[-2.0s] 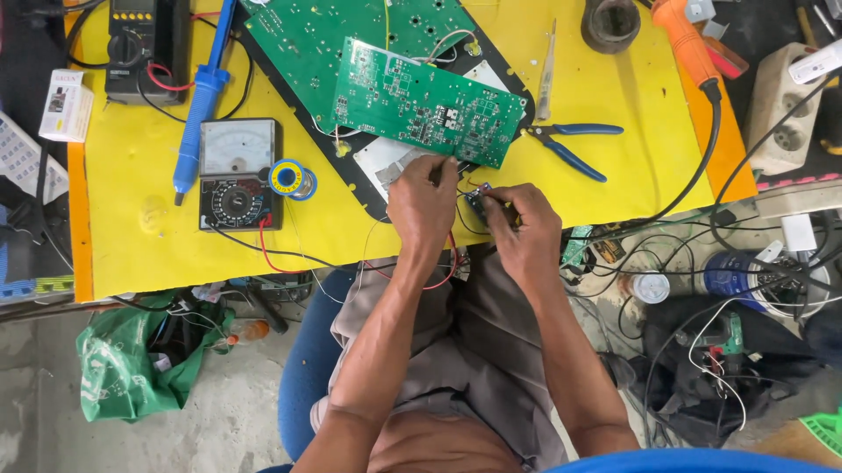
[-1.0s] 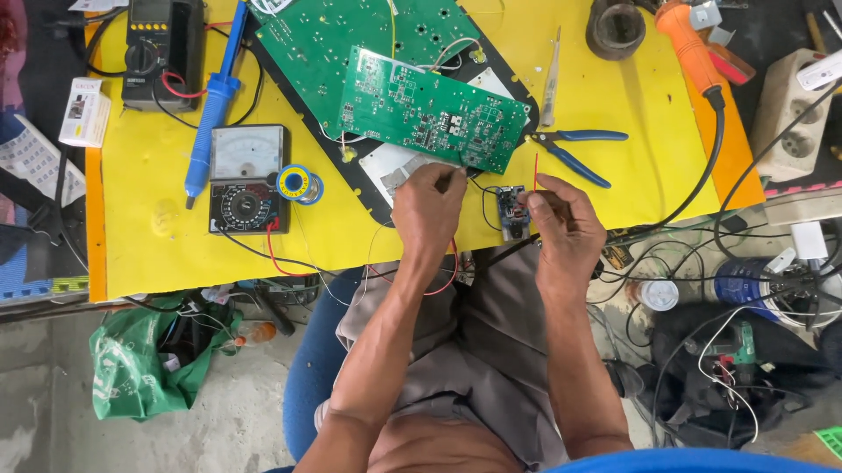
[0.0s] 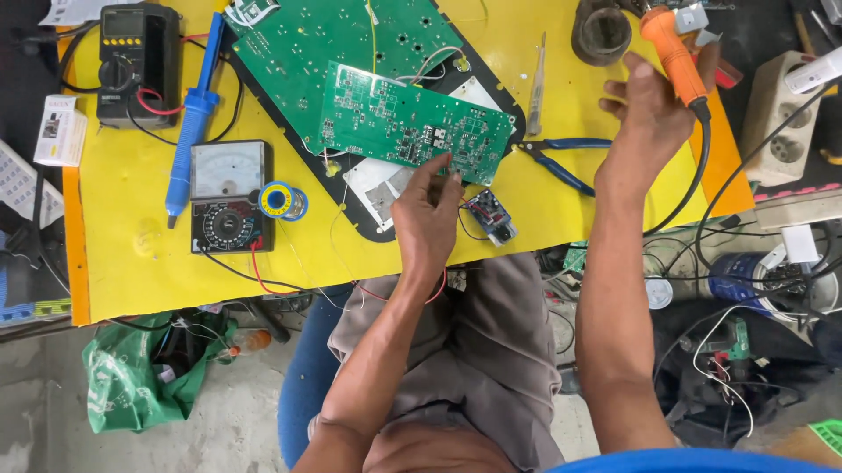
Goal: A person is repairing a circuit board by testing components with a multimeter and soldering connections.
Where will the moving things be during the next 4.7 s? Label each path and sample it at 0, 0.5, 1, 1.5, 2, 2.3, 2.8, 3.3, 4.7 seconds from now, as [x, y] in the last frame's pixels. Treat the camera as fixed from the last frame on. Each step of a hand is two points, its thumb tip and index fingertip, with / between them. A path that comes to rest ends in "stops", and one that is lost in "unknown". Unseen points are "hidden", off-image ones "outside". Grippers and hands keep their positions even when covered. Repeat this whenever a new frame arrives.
orange soldering iron: [668, 43] [588, 147] [519, 168] [558, 174] [541, 186] [536, 192] [532, 199] stops
left hand: [456, 180]/[447, 157] [453, 175]/[456, 167] [464, 190]/[465, 179] [447, 169]/[448, 171] [444, 168]/[447, 167] stops
right hand: [642, 64]/[704, 43] [558, 170]/[572, 150] [497, 180]/[508, 167] [548, 188]/[552, 170] [531, 198]/[549, 178] [530, 202]/[545, 184] [529, 204]/[534, 191] stops

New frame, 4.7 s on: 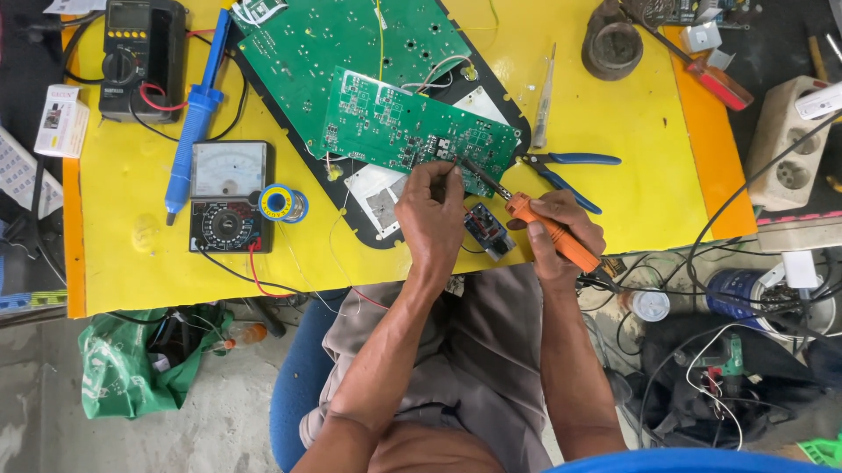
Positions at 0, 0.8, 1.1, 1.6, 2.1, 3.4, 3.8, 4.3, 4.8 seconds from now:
small blue module with wires: [488, 230] [488, 230] [488, 230] [488, 230] [488, 230] [488, 230] [502, 219] [514, 210] [503, 205]
orange soldering iron: [530, 214] [530, 215] [530, 213] [530, 213] [564, 204] [677, 54] stops
left hand: [451, 174]/[453, 172] [452, 174]/[454, 172] [451, 174]/[454, 171] [452, 174]/[453, 172] [452, 174]/[455, 172] [438, 180]/[443, 177] [346, 178]/[343, 163] [375, 217]/[370, 200] [328, 121]/[292, 86]
right hand: [530, 219]/[534, 208] [532, 219]/[536, 207] [531, 217]/[537, 206] [531, 216]/[535, 207] [574, 217]/[575, 201] [522, 191]/[529, 171] [497, 234]/[515, 203] [561, 205]/[558, 183] [510, 176]/[512, 153]

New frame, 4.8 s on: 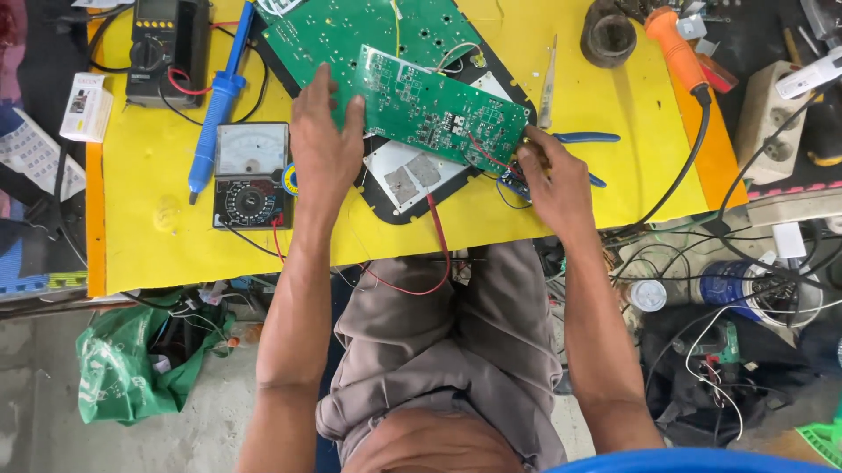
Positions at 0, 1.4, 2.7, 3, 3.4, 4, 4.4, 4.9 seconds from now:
small green power supply circuit board: [437, 109] [445, 136] [471, 115] [461, 130] stops
small blue module with wires: [517, 180] [493, 170] [547, 55] [534, 60] [539, 65] stops
left hand: [359, 97]/[326, 65] [380, 156]/[359, 119] [485, 151]/[460, 70] [485, 157]/[472, 79] [482, 162]/[475, 86] stops
right hand: [524, 151]/[524, 132] [533, 127]/[525, 124] [550, 71]/[568, 41] [543, 84]/[557, 44] [569, 122]/[576, 99] [550, 85]/[558, 83] [556, 79]/[552, 74] [558, 82]/[551, 76]

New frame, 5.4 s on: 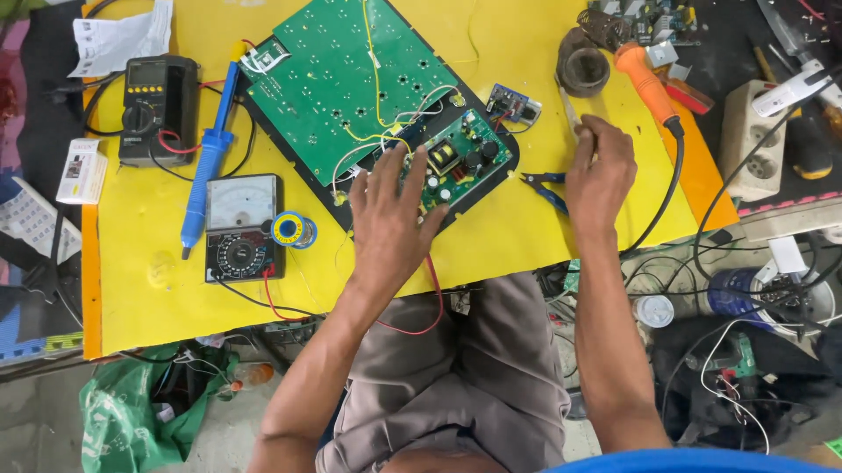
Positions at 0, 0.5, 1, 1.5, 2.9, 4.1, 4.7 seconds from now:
red-handled screwdriver: [680, 92] [680, 92] [680, 92] [680, 92] hidden [415, 186] [402, 198]
blue-handled cutting pliers: [551, 187] [552, 187] [531, 186] [551, 169] [568, 184] stops
clear tester screwdriver: [571, 113] [577, 110] [549, 130] [554, 137] [564, 146] stops
left hand: [443, 206]/[421, 153] [365, 241]/[334, 210] [365, 229]/[345, 197] [356, 217]/[345, 199] [399, 252]/[346, 198] stops
right hand: [589, 131]/[584, 119] [589, 134]/[597, 130] [545, 165]/[553, 149] [563, 166]/[571, 145] [740, 144]/[713, 119] [416, 190]/[427, 152] [392, 208]/[398, 172]

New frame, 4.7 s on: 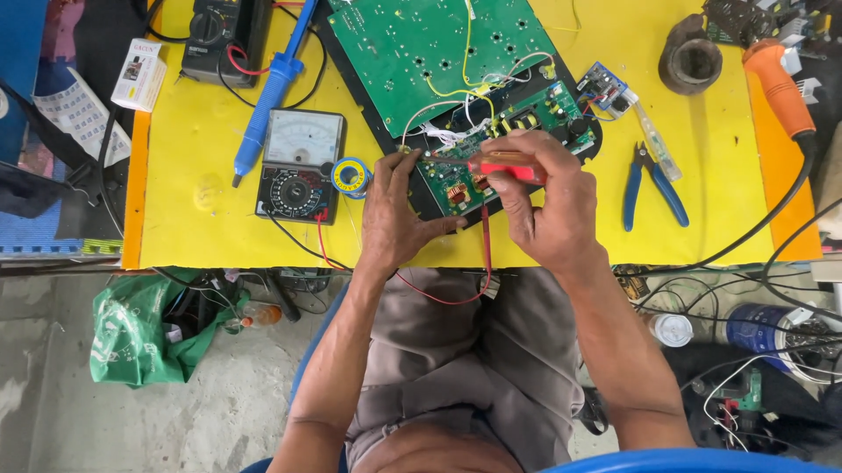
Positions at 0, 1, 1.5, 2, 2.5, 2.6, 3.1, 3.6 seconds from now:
red-handled screwdriver: [491, 163] [425, 80] [406, 85] [397, 102] [420, 109] [421, 100] [413, 113] [406, 112]
right hand: [493, 170]/[515, 131] [409, 122]/[413, 83] [402, 128]/[409, 118] [393, 139]/[413, 125] [406, 142]/[417, 130] [403, 136]/[423, 128] [411, 141]/[425, 129] [407, 144]/[416, 125]

